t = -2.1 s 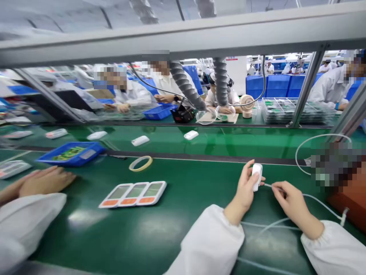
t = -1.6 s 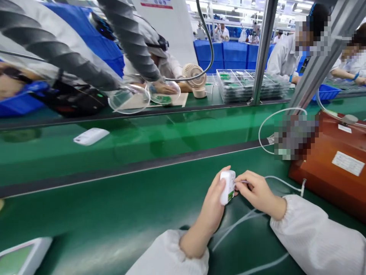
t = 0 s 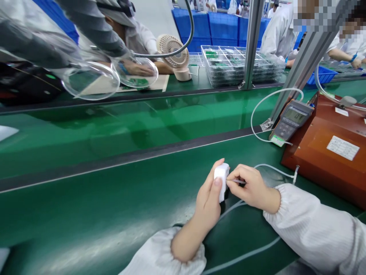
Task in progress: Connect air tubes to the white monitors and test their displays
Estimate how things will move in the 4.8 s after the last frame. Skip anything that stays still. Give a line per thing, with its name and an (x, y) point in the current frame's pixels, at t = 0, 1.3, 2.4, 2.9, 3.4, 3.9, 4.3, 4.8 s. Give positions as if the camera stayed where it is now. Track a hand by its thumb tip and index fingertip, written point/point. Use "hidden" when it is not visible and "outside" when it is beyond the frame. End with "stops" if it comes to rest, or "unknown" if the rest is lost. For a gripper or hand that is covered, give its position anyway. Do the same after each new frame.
white monitor with orange buttons: (221, 182) (225, 170) (224, 170) (224, 170) (225, 171) (224, 171) (224, 171) (233, 154)
translucent air tube: (265, 166) (274, 160) stops
left hand: (219, 175)/(222, 162) (229, 179)/(217, 156) (229, 179)/(217, 156) (229, 179)/(218, 157) (229, 179)/(217, 156) (229, 180)/(217, 156) (229, 177)/(217, 156) (227, 176)/(216, 154)
right hand: (229, 180)/(231, 187) (228, 174)/(227, 153) (227, 174)/(227, 153) (227, 174)/(227, 153) (227, 174)/(227, 153) (227, 174)/(227, 154) (226, 176)/(227, 153) (236, 160)/(236, 147)

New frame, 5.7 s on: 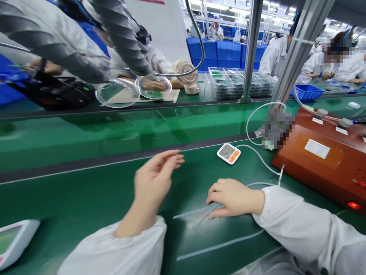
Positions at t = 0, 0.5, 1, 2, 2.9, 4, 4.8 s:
white monitor with orange buttons: (14, 242) hidden hidden (209, 183) stops
translucent air tube: (220, 207) (245, 185) (249, 182) (250, 179) stops
right hand: (207, 217)/(209, 203) (208, 205)/(209, 202) (216, 183)/(215, 184) (216, 182)/(216, 183) (219, 182)/(219, 185) (216, 185)/(217, 188) (216, 185)/(217, 186)

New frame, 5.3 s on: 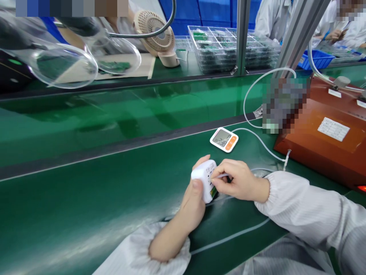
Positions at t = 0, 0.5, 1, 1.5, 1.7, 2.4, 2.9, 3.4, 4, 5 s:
white monitor with orange buttons: (204, 180) (205, 180) (203, 178) (198, 174) (203, 173) (210, 164) stops
translucent air tube: (254, 170) (254, 170) (253, 170) (244, 164) (251, 157) stops
left hand: (194, 177)/(206, 158) (197, 178)/(207, 159) (205, 174)/(201, 155) (198, 169)/(190, 153) (214, 174)/(194, 152) (215, 176)/(201, 153) (215, 176)/(202, 154) stops
right hand: (212, 180)/(213, 182) (212, 182)/(215, 185) (213, 178)/(212, 176) (204, 200)/(202, 159) (206, 195)/(203, 156) (216, 165)/(210, 150) stops

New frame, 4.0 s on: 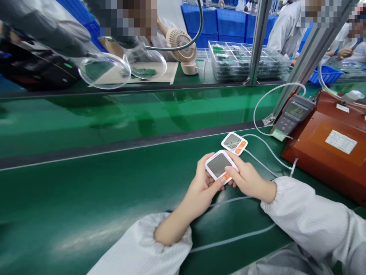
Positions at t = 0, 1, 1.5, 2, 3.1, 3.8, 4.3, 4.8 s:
left hand: (227, 176)/(215, 157) (227, 176)/(216, 156) (227, 176)/(215, 156) (227, 176)/(215, 157) (208, 163)/(194, 148) (216, 169)/(211, 155) (221, 175)/(216, 160) (217, 171)/(213, 157)
right hand: (225, 169)/(220, 154) (225, 169)/(220, 154) (225, 169)/(220, 155) (225, 169)/(220, 154) (225, 173)/(225, 165) (237, 164)/(242, 165) (242, 159)/(242, 159) (243, 158)/(240, 155)

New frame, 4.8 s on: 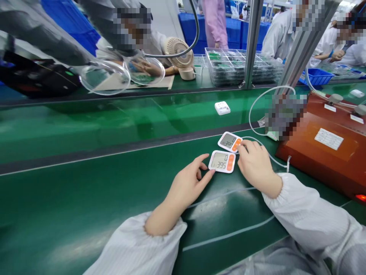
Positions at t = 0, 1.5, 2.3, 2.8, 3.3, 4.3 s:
white monitor with orange buttons: hidden (135, 177) (205, 181) (207, 181) (208, 182) (210, 184)
translucent air tube: (228, 193) (248, 175) (248, 165) stops
left hand: (214, 169)/(210, 156) (154, 173)/(130, 165) (201, 172)/(208, 163) (205, 172)/(210, 163) (206, 174)/(211, 164) (206, 177)/(216, 167)
right hand: (239, 157)/(236, 154) (209, 208)/(213, 203) (217, 180)/(213, 181) (216, 180)/(216, 181) (218, 181)/(216, 183) (216, 184)/(219, 188)

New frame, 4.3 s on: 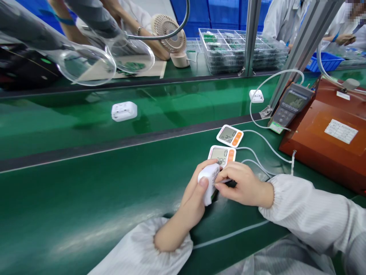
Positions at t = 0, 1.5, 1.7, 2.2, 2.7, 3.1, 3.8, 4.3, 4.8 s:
white monitor with orange buttons: (209, 183) (210, 185) (209, 185) (213, 176) (216, 172) stops
left hand: (204, 176)/(215, 163) (205, 181)/(216, 165) (206, 180)/(213, 164) (214, 177)/(205, 159) (220, 182)/(209, 155) stops
right hand: (216, 184)/(218, 187) (218, 184)/(220, 190) (217, 183)/(219, 188) (215, 190)/(212, 159) (221, 174)/(216, 150) (220, 173)/(214, 152) (220, 173)/(216, 150) stops

